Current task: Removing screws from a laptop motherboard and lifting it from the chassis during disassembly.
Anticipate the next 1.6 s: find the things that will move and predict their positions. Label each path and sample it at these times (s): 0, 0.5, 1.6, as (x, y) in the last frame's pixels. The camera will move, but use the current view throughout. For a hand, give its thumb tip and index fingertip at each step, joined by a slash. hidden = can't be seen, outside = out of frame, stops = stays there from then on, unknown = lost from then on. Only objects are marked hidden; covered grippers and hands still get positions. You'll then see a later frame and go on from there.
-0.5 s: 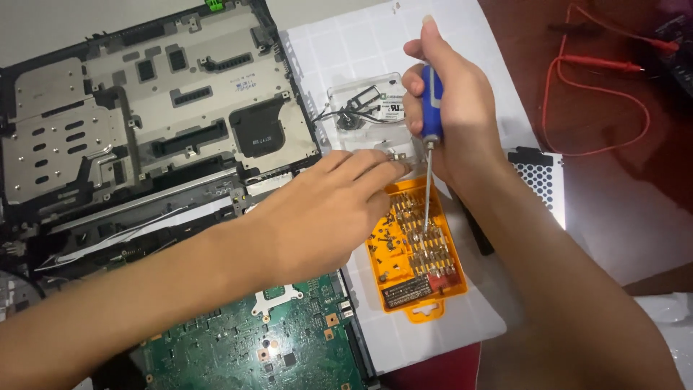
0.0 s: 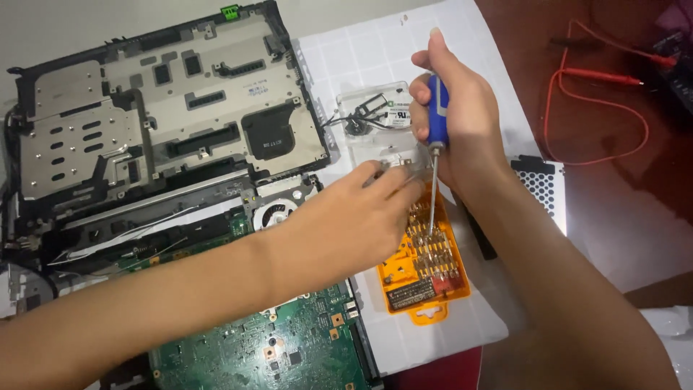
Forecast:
blue-handled screwdriver: (436, 141) (438, 137) (452, 125)
left hand: (372, 229)/(381, 222) (377, 215)/(372, 226) (209, 246)/(219, 242)

